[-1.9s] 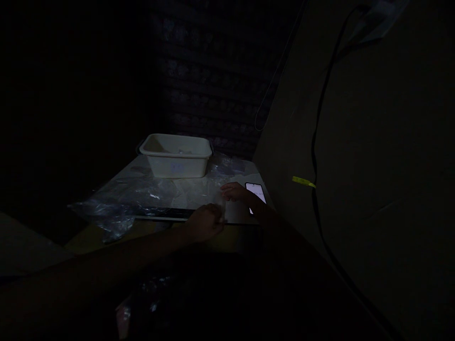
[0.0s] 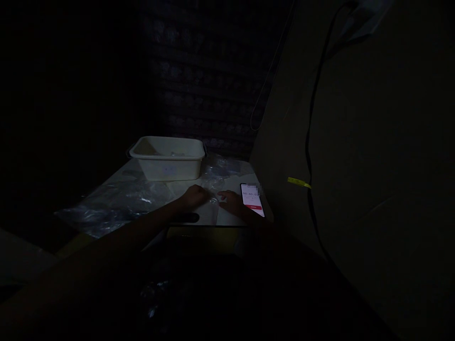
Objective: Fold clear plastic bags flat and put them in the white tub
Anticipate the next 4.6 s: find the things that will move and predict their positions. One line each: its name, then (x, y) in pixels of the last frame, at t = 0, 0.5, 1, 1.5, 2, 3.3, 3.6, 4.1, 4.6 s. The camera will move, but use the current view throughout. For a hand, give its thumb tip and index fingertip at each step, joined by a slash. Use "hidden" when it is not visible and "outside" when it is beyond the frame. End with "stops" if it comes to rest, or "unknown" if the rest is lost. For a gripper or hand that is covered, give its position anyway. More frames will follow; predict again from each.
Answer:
left hand: (209, 197)/(207, 201) (208, 191)/(211, 192) (205, 197)/(201, 201) (210, 199)/(213, 199) (212, 209)/(215, 200) stops
right hand: (219, 204)/(217, 195) (216, 207)/(216, 198) (216, 200)/(219, 193) (215, 204)/(219, 192) (215, 204)/(219, 192) (214, 212)/(219, 195) (213, 226)/(216, 206) (215, 229)/(208, 212) (212, 239)/(206, 225)

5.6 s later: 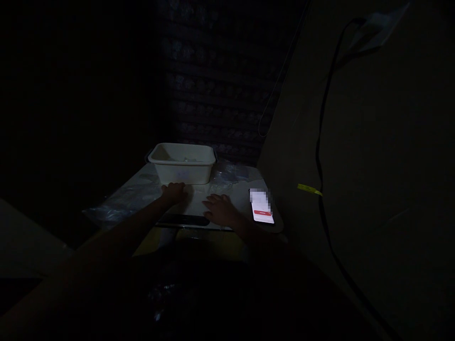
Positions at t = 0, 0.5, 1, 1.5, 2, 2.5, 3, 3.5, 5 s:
clear plastic bag: (199, 203) (202, 203) (199, 204) (200, 204) (210, 204) (209, 207) (213, 208) (216, 209) (217, 204)
left hand: (186, 194)/(185, 189) (192, 190)/(195, 188) (193, 187)/(195, 189) (198, 189)/(199, 187) (197, 198)/(205, 187) (206, 214)/(208, 202) (189, 239)/(207, 214) (199, 226)/(209, 222) (199, 184)/(208, 192)
right hand: (204, 215)/(203, 206) (211, 213)/(207, 206) (204, 213)/(197, 206) (205, 212)/(197, 205) (225, 199)/(219, 195) (212, 207)/(213, 196) (235, 206)/(231, 197) (241, 238)/(235, 214) (234, 219)/(226, 214)

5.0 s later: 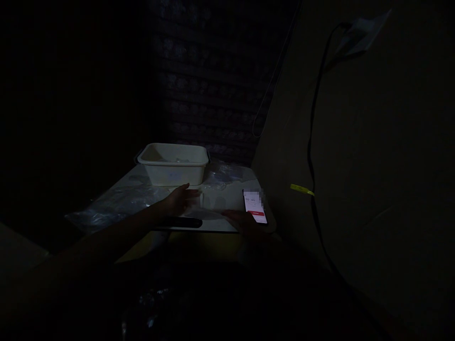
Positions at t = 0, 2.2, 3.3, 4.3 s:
left hand: (192, 185)/(201, 193) (188, 209)/(187, 209) (189, 212)/(188, 208) (208, 213)/(207, 201)
right hand: (228, 220)/(219, 215) (220, 207)/(221, 206) (227, 210)/(229, 203) (210, 209)/(212, 199)

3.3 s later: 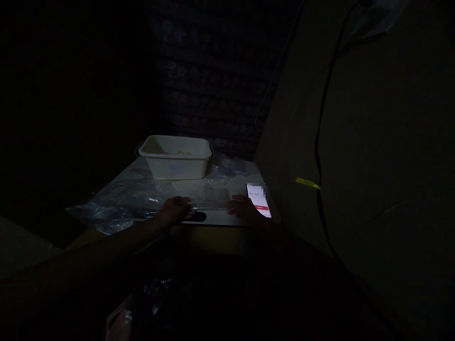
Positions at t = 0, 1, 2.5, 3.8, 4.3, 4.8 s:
clear plastic bag: (210, 199) (211, 198) (209, 198) (214, 182) (206, 198) (211, 199)
left hand: (192, 206)/(191, 201) (212, 207)/(210, 195) (208, 206)/(200, 190) (199, 180)/(200, 182) (197, 188)/(202, 195) (198, 196)/(206, 192)
right hand: (231, 204)/(232, 197) (213, 203)/(215, 192) unknown

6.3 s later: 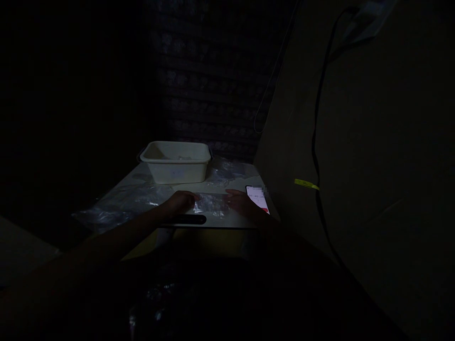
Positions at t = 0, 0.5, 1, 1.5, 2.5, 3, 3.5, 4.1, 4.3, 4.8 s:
clear plastic bag: (211, 204) (210, 204) (206, 205) (211, 206) (214, 210) (221, 207) (220, 201) (216, 201) (213, 198) (212, 202)
left hand: (193, 202)/(198, 201) (207, 215)/(204, 194) (208, 227)/(206, 202) (210, 227)/(206, 202) (199, 223)/(197, 224) (216, 213)/(215, 207) (214, 197)/(211, 197) (210, 201)/(207, 200) (209, 195)/(205, 197) (207, 197)/(204, 196)
right hand: (230, 199)/(227, 192) (214, 200)/(212, 189) (202, 214)/(207, 199) (212, 213)/(220, 199) (227, 204)/(228, 218) unknown

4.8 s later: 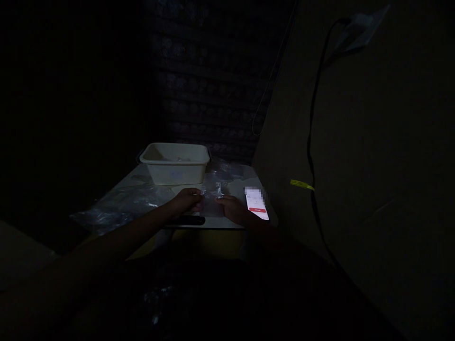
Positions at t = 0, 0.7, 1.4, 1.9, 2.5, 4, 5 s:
clear plastic bag: (211, 203) (211, 209) (212, 217) (212, 218) (212, 221) (176, 151) (167, 160)
left hand: (205, 198)/(203, 197) (202, 203)/(204, 203) (212, 238)/(213, 207) (210, 233)/(212, 209) (204, 227)/(210, 225) (171, 149)/(169, 148) (160, 161)/(163, 158)
right hand: (215, 199)/(217, 201) (221, 205)/(216, 201) (207, 227)/(210, 205) (207, 227)/(210, 207) (211, 231)/(207, 215) (206, 180)/(203, 179) (204, 180)/(201, 178)

